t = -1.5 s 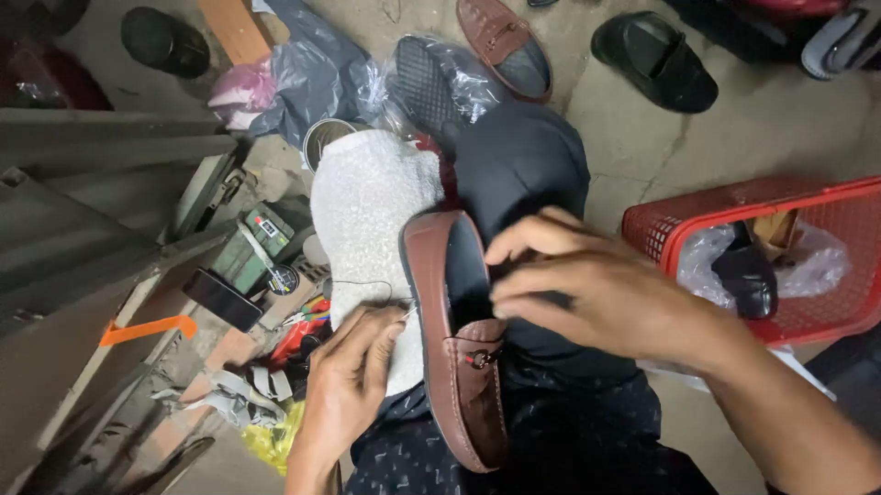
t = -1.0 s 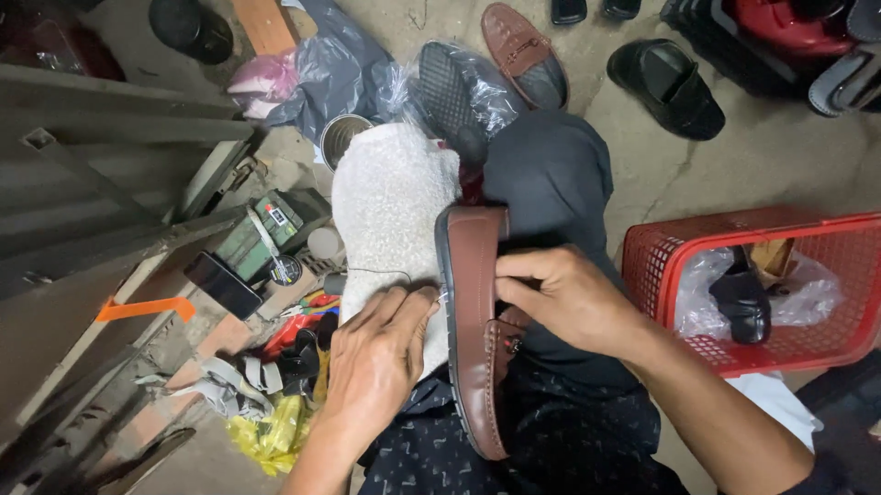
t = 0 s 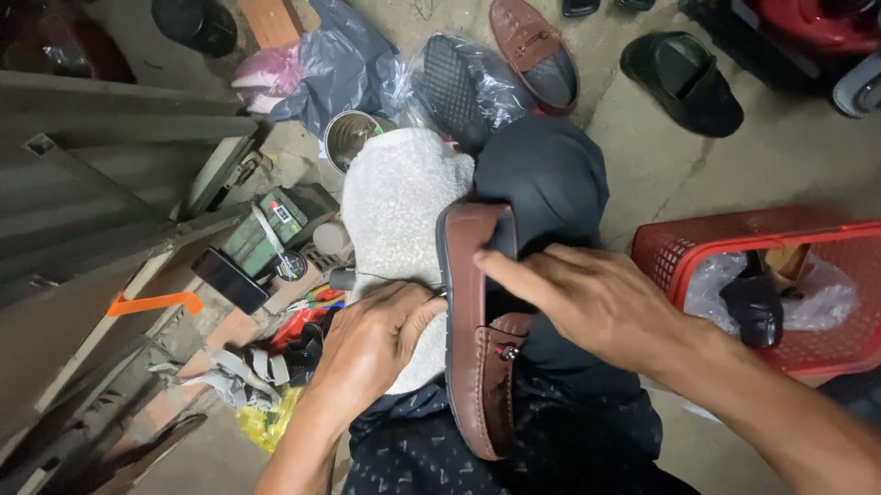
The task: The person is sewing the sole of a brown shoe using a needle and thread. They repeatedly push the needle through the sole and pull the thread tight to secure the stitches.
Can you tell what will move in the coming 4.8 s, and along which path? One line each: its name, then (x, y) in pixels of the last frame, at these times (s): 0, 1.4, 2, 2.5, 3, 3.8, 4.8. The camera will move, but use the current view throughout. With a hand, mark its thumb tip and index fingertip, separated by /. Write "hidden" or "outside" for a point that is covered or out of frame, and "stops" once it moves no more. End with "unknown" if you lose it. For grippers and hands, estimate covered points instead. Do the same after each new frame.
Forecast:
brown leather loafer: (479, 330) (484, 323) (483, 324) (479, 325) (472, 331) (494, 344) (477, 343)
sewing awl needle: (438, 293) (330, 353) (378, 315) (402, 313) (401, 361) (418, 288) (206, 455)
thin black thread: (385, 278) (397, 311) (403, 273) (394, 273) (395, 281) (380, 293) (411, 309)
left hand: (440, 305)/(412, 325) (337, 350)/(312, 372) (382, 326)/(384, 333) (424, 329)/(432, 335) (421, 350)/(390, 386) (405, 314)/(412, 290) (220, 436)/(242, 467)
right hand: (554, 288)/(486, 256) (533, 287)/(458, 266) (612, 249)/(617, 195) (465, 285)/(460, 286) (438, 287)/(484, 305) (471, 290)/(467, 301) (566, 307)/(604, 333)

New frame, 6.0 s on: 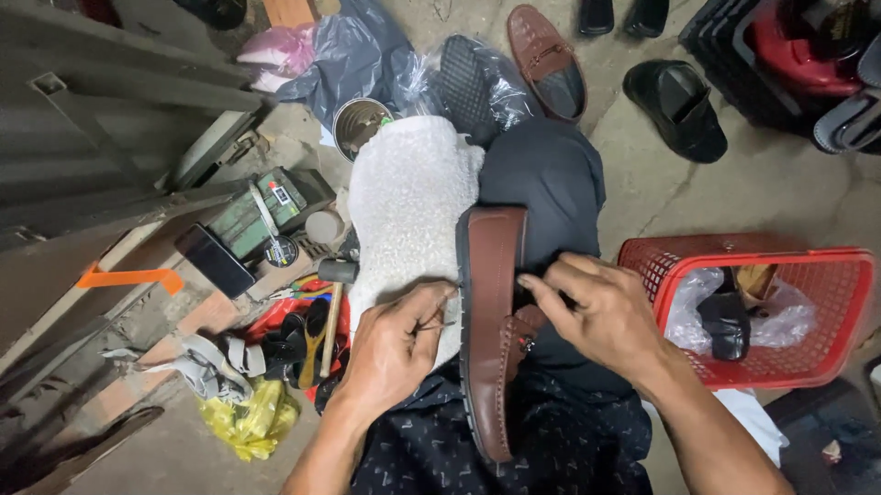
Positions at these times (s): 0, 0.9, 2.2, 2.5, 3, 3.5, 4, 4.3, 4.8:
brown leather loafer: (493, 330) (510, 325) (514, 324) (490, 296) (490, 295) (489, 294) (489, 292) (494, 292) (505, 292)
sewing awl needle: (449, 296) (463, 313) (489, 323) (414, 289) (458, 293) (451, 285) (462, 281) (477, 276) (485, 274)
thin black thread: (443, 305) (395, 329) (456, 392) (406, 302) (413, 281) (413, 281) hidden hidden hidden
left hand: (428, 319)/(453, 294) (447, 331)/(473, 300) (487, 350)/(492, 312) (421, 319)/(421, 275) (413, 337)/(444, 293) (407, 327)/(448, 286) (417, 318)/(463, 272) (431, 305)/(482, 270) (445, 306)/(492, 267)
right hand: (527, 282)/(563, 302) (531, 291)/(507, 295) (528, 337)/(513, 325) (487, 297)/(484, 309) (481, 315)/(473, 314) (477, 313)/(474, 315) (475, 303)/(491, 325) (486, 305)/(526, 328) (496, 299)/(519, 322)

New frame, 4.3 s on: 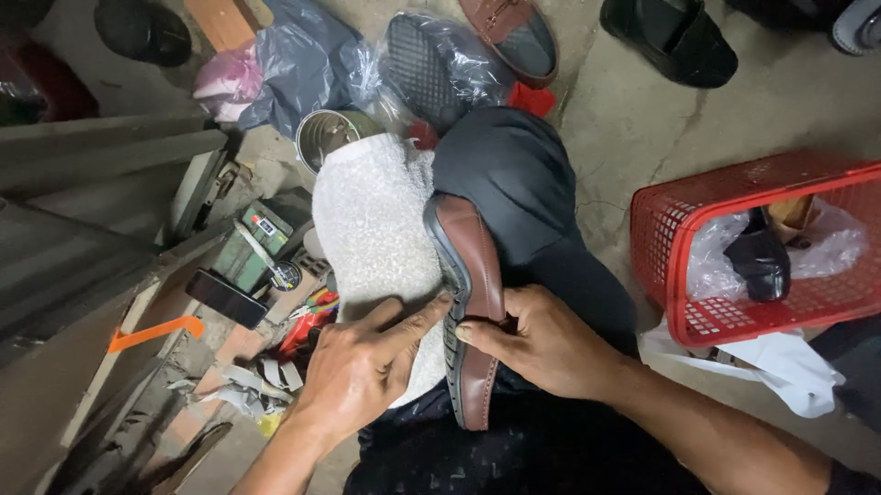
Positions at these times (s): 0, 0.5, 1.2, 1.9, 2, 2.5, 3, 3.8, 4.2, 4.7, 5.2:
brown leather loafer: (471, 308) (481, 308) (443, 332) (439, 348) (449, 347) (454, 349) (462, 343) (464, 339) (460, 340) (465, 346) (482, 337)
sewing awl needle: (445, 301) (454, 296) (394, 320) (394, 335) (409, 330) (418, 326) (416, 314) (415, 324) (330, 358) (355, 353) (407, 333)
thin black thread: hidden hidden (381, 356) (492, 334) (385, 348) hidden hidden (414, 310) (388, 316) (398, 318) (417, 325)
left hand: (403, 339)/(446, 296) (420, 336)/(460, 288) (380, 338)/(390, 323) (384, 353)/(397, 341) (399, 347)/(410, 328) (410, 340)/(415, 326) (410, 325)/(410, 307) (436, 336)/(391, 336) (332, 372)/(301, 415) (369, 355)/(360, 381) (419, 350)/(418, 306)
right hand: (460, 329)/(503, 348) (467, 323)/(494, 344) (545, 289)/(530, 271) (540, 346)/(522, 332) (586, 353)/(570, 351) (477, 311)/(460, 322) (488, 313)/(477, 314) (506, 306)/(435, 273) (513, 292)/(434, 271) (554, 302)/(566, 248) (470, 308)/(468, 300)

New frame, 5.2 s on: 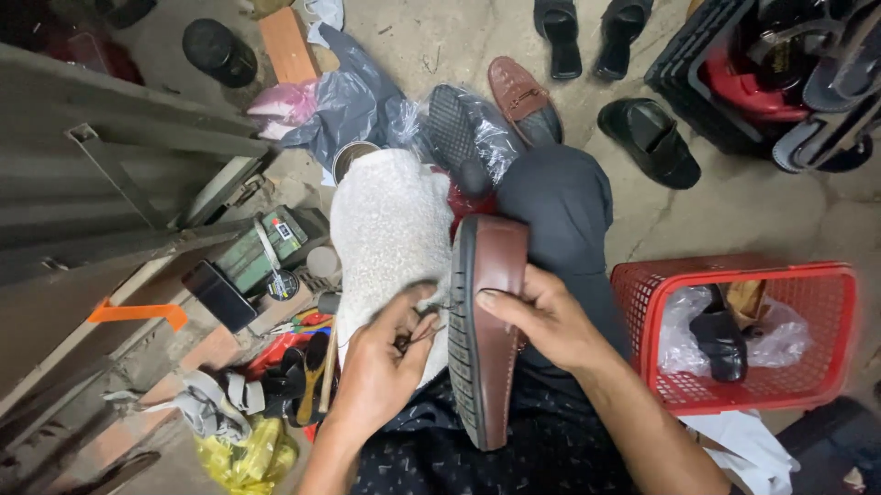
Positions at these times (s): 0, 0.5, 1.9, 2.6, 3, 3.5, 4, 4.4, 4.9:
brown leather loafer: (487, 330) (494, 331) (493, 343) (502, 341) (508, 339) (514, 332) (487, 343) (478, 328) (478, 328)
sewing awl needle: (424, 311) (427, 330) (411, 273) (411, 373) (413, 326) (434, 325) (230, 423) (196, 466) (245, 370)
thin black thread: (434, 305) (402, 319) (440, 300) (422, 311) (446, 319) (404, 318) (405, 334) (405, 341) (398, 331)
left hand: (432, 328)/(438, 288) (429, 348)/(440, 321) (411, 304)/(410, 258) (437, 380)/(446, 372) (409, 339)/(430, 343) (454, 328)/(462, 321) (253, 413)/(257, 421) (194, 451)/(215, 470) (267, 355)/(261, 341)
right hand: (484, 297)/(480, 294) (490, 296)/(489, 282) (476, 296)/(517, 322) (487, 293)/(525, 320) (495, 295)/(543, 329) (496, 293)/(541, 324) (480, 306)/(518, 331) (537, 304)/(556, 316) (568, 298)/(558, 275)

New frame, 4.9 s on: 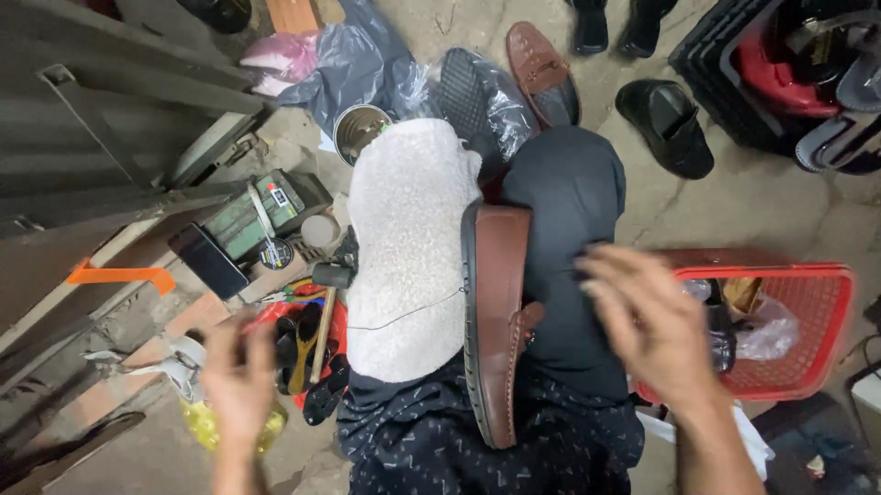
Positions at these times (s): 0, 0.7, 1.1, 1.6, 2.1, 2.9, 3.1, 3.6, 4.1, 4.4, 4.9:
brown leather loafer: (497, 323) (497, 323) (497, 323) (497, 323) (501, 300) (498, 306) (500, 305) (500, 307) (484, 316) (493, 317) (497, 314)
sewing awl needle: (241, 344) (441, 296) (450, 272) (444, 290) (452, 318) (460, 309) (481, 308) (462, 302) (457, 302) (479, 299) (494, 292)
thin black thread: (407, 313) (445, 301) (438, 305) (433, 320) (376, 331) stops
left hand: (265, 330)/(257, 315) (442, 301)/(457, 286) (461, 271)/(471, 265) (441, 299)/(461, 276) (453, 335)/(464, 312) (438, 350)/(448, 309) (438, 351)/(461, 318) (425, 343)/(453, 313) (417, 338)/(454, 303) (445, 341)/(478, 295) (467, 329)/(495, 288)
right hand: (591, 291)/(583, 267) (650, 237)/(632, 274) (627, 215)/(640, 248) (578, 233)/(559, 220) (519, 303)/(506, 296) (517, 304)/(498, 281) (517, 301)/(499, 282) (511, 299)/(496, 289) (494, 298)/(488, 308) (508, 297)/(518, 311) (514, 293)/(501, 301)

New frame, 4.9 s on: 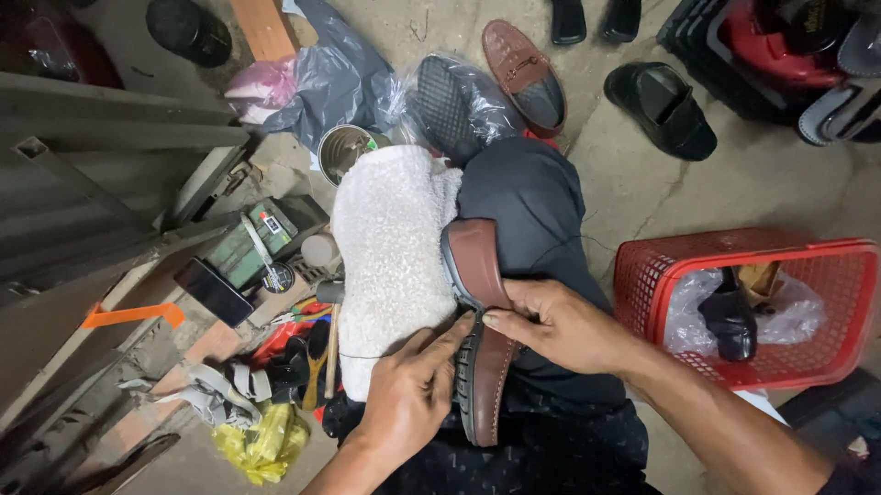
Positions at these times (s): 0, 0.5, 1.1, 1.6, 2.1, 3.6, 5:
brown leather loafer: (485, 330) (459, 341) (453, 346) (466, 345) (472, 342) (462, 347) (461, 353)
sewing awl needle: (469, 316) (419, 337) (413, 336) (428, 330) (431, 330) (332, 374) (377, 425)
thin black thread: (361, 356) (391, 327) (487, 310) (491, 295) hidden (399, 338) (380, 356)
left hand: (445, 355)/(470, 312) (407, 357)/(412, 339) (395, 350)/(405, 339) (417, 341)/(426, 327) (414, 348)/(426, 336) (352, 377)/(315, 410) (393, 406)/(368, 447)
right hand: (487, 317)/(477, 324) (592, 262)/(569, 246) (500, 324)/(492, 315) (507, 310)/(491, 287) (488, 321)/(462, 333) (490, 312)/(454, 278) (434, 300)/(484, 320)

